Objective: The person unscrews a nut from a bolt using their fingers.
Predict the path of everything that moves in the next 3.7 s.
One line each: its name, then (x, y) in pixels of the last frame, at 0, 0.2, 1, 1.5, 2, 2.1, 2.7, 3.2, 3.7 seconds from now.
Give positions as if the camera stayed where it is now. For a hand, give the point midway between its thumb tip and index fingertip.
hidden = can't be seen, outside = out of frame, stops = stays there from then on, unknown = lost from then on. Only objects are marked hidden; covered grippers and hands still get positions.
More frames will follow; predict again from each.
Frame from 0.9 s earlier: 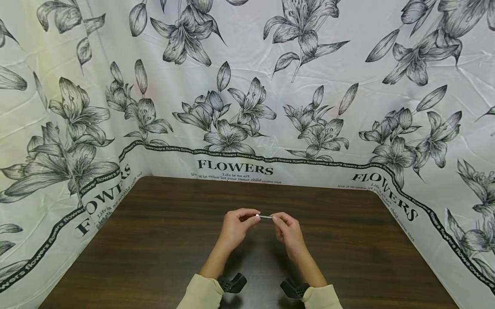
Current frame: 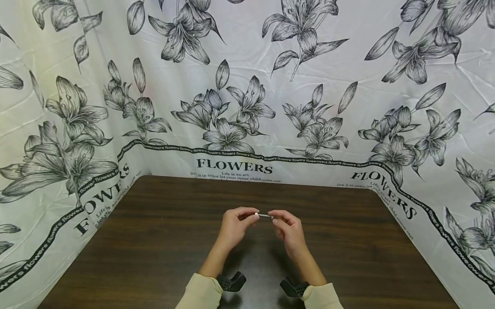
silver metal bolt: (264, 215) (264, 216) (264, 216) (263, 215) (261, 218) (260, 220) (252, 227) (253, 230) hidden
small metal nut: (272, 217) (273, 217) (273, 217) (271, 215) (271, 219) (272, 221) (275, 229) (275, 230) hidden
left hand: (254, 215) (254, 215) (255, 216) (253, 215) (251, 219) (250, 220) (243, 226) (244, 229) unknown
right hand: (266, 218) (267, 215) (266, 220) (265, 217) (266, 221) (266, 223) (269, 232) (269, 232) unknown

